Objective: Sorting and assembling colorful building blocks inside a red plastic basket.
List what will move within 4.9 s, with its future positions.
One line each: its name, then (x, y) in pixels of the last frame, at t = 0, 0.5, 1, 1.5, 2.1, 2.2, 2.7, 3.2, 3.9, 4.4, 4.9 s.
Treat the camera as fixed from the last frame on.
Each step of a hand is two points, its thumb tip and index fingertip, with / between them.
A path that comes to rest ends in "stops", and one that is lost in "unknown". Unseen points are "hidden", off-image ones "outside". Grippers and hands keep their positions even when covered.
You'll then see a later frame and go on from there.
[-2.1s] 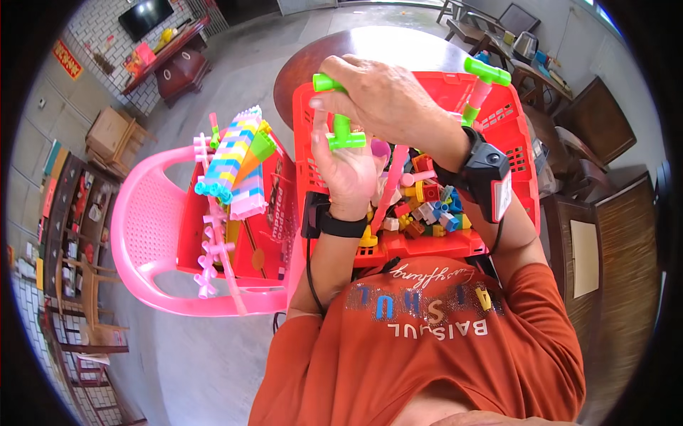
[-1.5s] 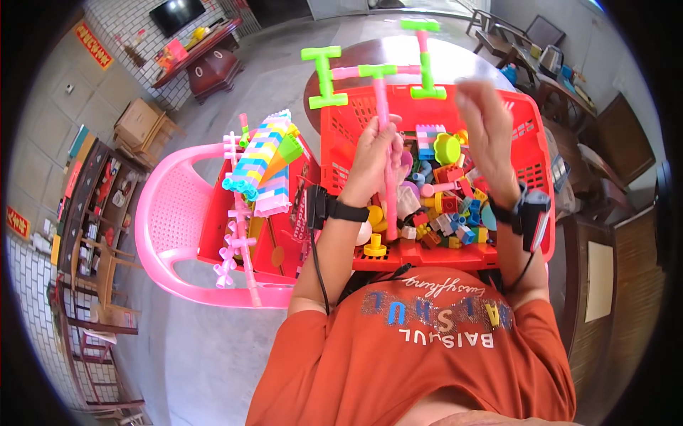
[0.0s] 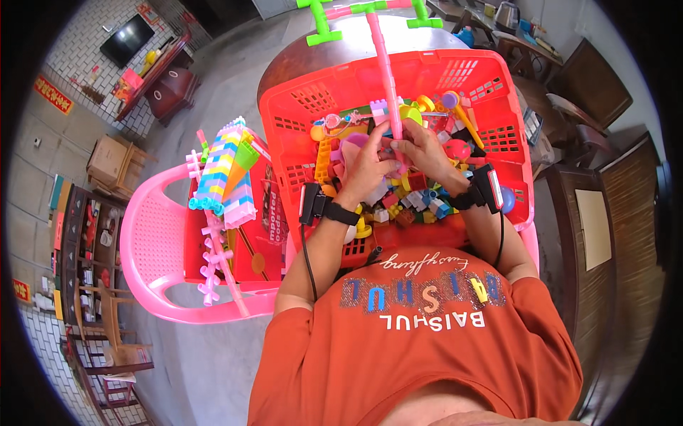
pink and green pipe toy: (384, 64) (368, 64) (208, 99) (178, 229) (202, 228) stops
white wipe cloth: (376, 192) (376, 192) (376, 192) (349, 187) (351, 187) (353, 186) (358, 181) (404, 123) (455, 101) (440, 121) (370, 148)
purple toy pot: (353, 147) (353, 147) (353, 147) (353, 147) (353, 147) (353, 147) (353, 147) (353, 147) (368, 127) (330, 118) hidden
left hand: (398, 167)/(392, 122) (395, 144)/(386, 109) (231, 120)/(240, 106) (183, 236)/(188, 230) (208, 233)/(206, 231) (211, 235)/(205, 231) (296, 188)/(292, 167) (338, 178)/(339, 155) (368, 127)/(370, 128) (305, 103)/(329, 95) (364, 129)/(382, 123)
right hand: (393, 146)/(396, 137) (392, 149)/(389, 137) (385, 162)/(375, 140) (386, 180)/(377, 170) (387, 184)/(377, 173) (387, 183)/(377, 172) (382, 182)/(364, 170) (435, 101)/(437, 98) (427, 118)/(422, 95) (445, 108)/(441, 104) (379, 150)/(366, 141)

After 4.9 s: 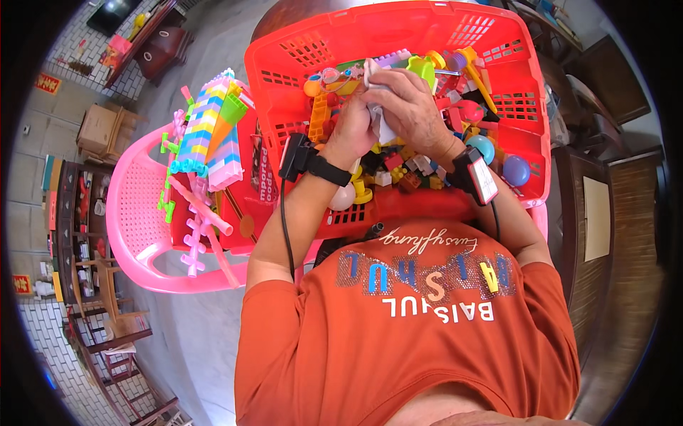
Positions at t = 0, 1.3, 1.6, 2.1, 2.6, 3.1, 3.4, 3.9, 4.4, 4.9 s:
white wipe cloth: (377, 101) (420, 80) (420, 87) (432, 81) (370, 95) (406, 87) (398, 73) (381, 86) (373, 95) (372, 93)
purple toy pot: hidden (398, 91) (388, 76) (404, 92) (381, 71) (333, 56) (329, 54) (150, 154) hidden hidden
left hand: (367, 81)/(388, 76) (396, 95)/(394, 81) (379, 82)/(381, 66) (415, 113)/(395, 71) (346, 67)/(389, 88) (318, 52)/(341, 53) (325, 57)/(313, 43) (162, 145)/(136, 150) (171, 165)/(150, 172) (224, 78)/(212, 66)
right hand: (384, 105)/(370, 94) (413, 73)/(402, 59) (415, 83)/(409, 60) (426, 77)/(416, 60) (388, 122)/(378, 104) (403, 91)/(398, 82) (408, 89)/(409, 76) (399, 99)/(399, 87) (397, 106)/(395, 95) (398, 105)/(395, 91)

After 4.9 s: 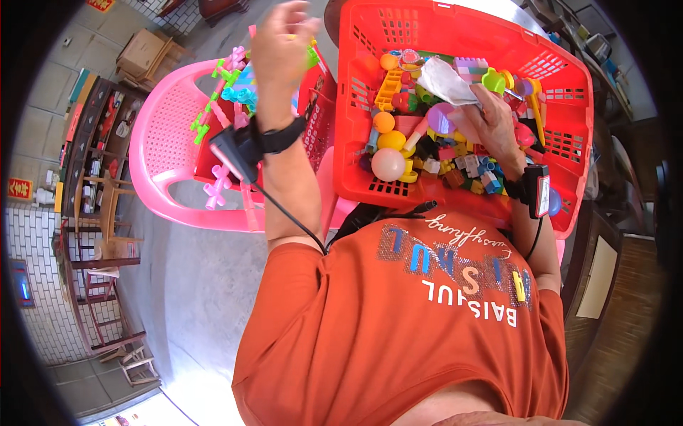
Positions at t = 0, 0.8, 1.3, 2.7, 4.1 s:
white wipe cloth: (446, 85) (492, 95) (513, 108) (548, 115) (548, 115)
yellow block car base with red wheels: (388, 89) (399, 76) (443, 62) (436, 67) (446, 84)
left hand: (313, 21)/(304, 8) (400, 96)/(399, 83) (406, 39)/(427, 44) (402, 48)/(417, 51) (466, 108)/(459, 78)
right hand: (466, 105)/(467, 91) (495, 88)/(491, 73) (516, 85)/(521, 76) (443, 152)/(441, 144) (456, 108)/(462, 95)

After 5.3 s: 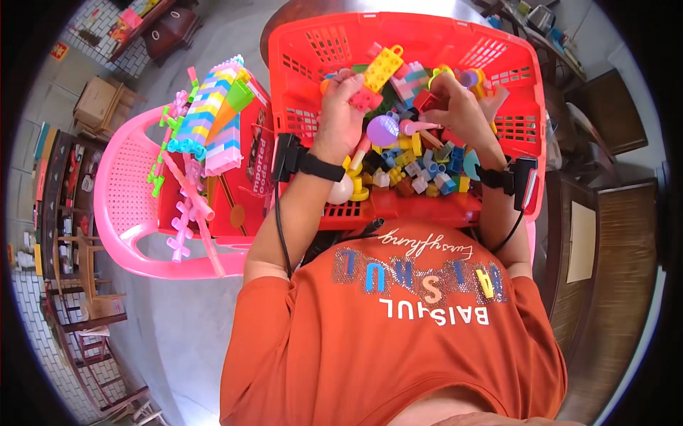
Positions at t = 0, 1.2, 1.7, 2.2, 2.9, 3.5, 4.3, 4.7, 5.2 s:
yellow block car base with red wheels: (378, 75) (401, 86) (396, 84) (410, 81) (408, 86) (355, 69) (382, 78) (405, 98) (403, 99)
red square block: (366, 100) (404, 118) hidden hidden (402, 123) (378, 94) (394, 114) (409, 136) (409, 138)
red square block: (426, 102) (414, 91) (408, 94) (409, 100) (405, 102) (367, 78) (388, 94) (413, 114) (413, 119)
red square block: hidden hidden hidden hidden hidden hidden (428, 111) (419, 91) (418, 98)
left hand: (353, 76)/(357, 71) (406, 100)/(404, 88) (409, 105)/(395, 86) (407, 112)/(398, 87) (408, 106)/(402, 89) (363, 77)/(358, 61) (391, 96)/(383, 72) (417, 117)/(403, 85) (417, 116)/(405, 89)
right hand: (425, 117)/(430, 97) (419, 105)/(416, 77) (418, 107)/(409, 84) (415, 105)/(413, 75) (418, 100)/(408, 80) (441, 132)/(436, 127) (430, 121)/(433, 112) (421, 102)/(425, 77) (413, 105)/(420, 85)

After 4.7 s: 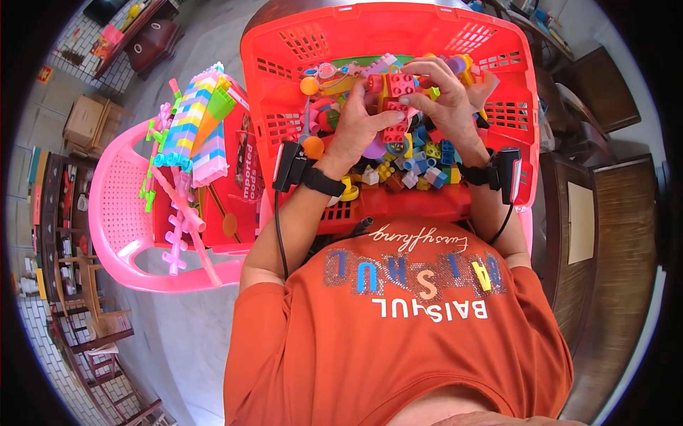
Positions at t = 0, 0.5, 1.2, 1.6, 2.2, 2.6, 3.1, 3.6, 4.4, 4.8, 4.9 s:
yellow block car base with red wheels: (387, 94) (385, 95) (393, 93) (392, 95) (389, 93) (398, 97) (365, 92) (350, 83) (348, 86) (348, 95) (349, 96)
red square block: (395, 132) (394, 134) hidden hidden (395, 139) (413, 133) (384, 113) (370, 96) (363, 96) (363, 103) (364, 104)
red square block: (397, 109) (397, 114) hidden hidden (395, 118) (413, 110) (377, 93) (359, 77) (353, 78) (354, 86) (355, 87)
red square block: (401, 85) (401, 92) (400, 106) (398, 107) (395, 96) (413, 86) (369, 73) (349, 59) (345, 64) (349, 67) (350, 68)
left hand: (401, 112)/(385, 80) (401, 111)/(387, 84) (411, 130)/(383, 84) (408, 128)/(384, 88) (404, 109)/(386, 80) (399, 107)/(413, 102) (377, 91)/(380, 77) (338, 67)/(356, 58) (325, 63)/(344, 58) (329, 61)/(351, 59) (330, 63)/(350, 61)
right hand: (403, 96)/(406, 71) (396, 100)/(401, 79) (399, 120)/(392, 80) (398, 117)/(394, 87) (399, 92)/(393, 84) (427, 70)/(406, 69) (411, 106)/(406, 94) (440, 157)/(435, 145) (439, 148)/(435, 131) (434, 153)/(429, 136) (433, 155)/(428, 137)

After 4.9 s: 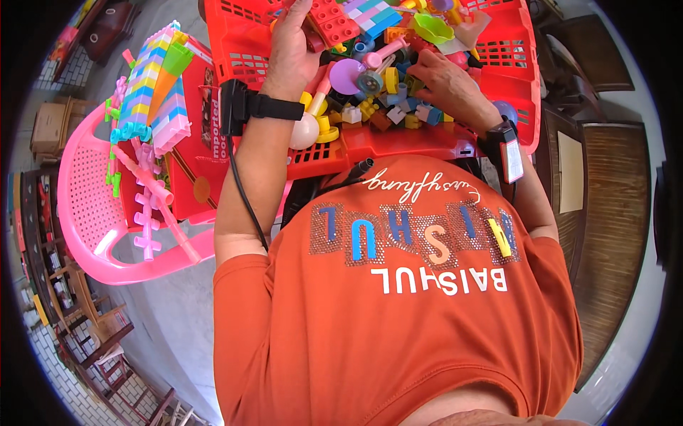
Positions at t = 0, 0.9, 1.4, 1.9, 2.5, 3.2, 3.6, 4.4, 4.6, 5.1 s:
yellow block car base with red wheels: (323, 26) (323, 12) (341, 15) (346, 20) (366, 24) (378, 22) (376, 23) (363, 19) (374, 4) (328, 14)
red square block: (341, 33) (367, 41) (377, 41) (377, 48) hidden hidden hidden hidden hidden (346, 31)
red square block: (330, 16) (353, 21) hidden hidden hidden hidden hidden hidden hidden (340, 16)
red square block: outside (336, 3) (354, 4) (362, 12) (385, 28) (393, 28) (389, 30) (372, 25) (387, 10) (335, 3)
lime green square block: hidden outside (381, 5) (382, 12) (404, 37) (409, 36) (400, 39) (379, 37) (391, 21) outside
left hand: outside (352, 15)/outside (368, 18)/outside (373, 32)/outside (393, 58)/(373, 2) (410, 60)/(369, 11) (410, 65)/(372, 14) (393, 58)/(362, 16) (394, 49)/(359, 2) (342, 11)/(342, 7)
right hand: (421, 90)/(415, 71) (382, 4)/outside (379, 18)/outside (381, 28)/outside (400, 56)/(367, 0) (412, 40)/(380, 7) (401, 49)/(375, 10) (377, 45)/(368, 13) (387, 16)/outside outside

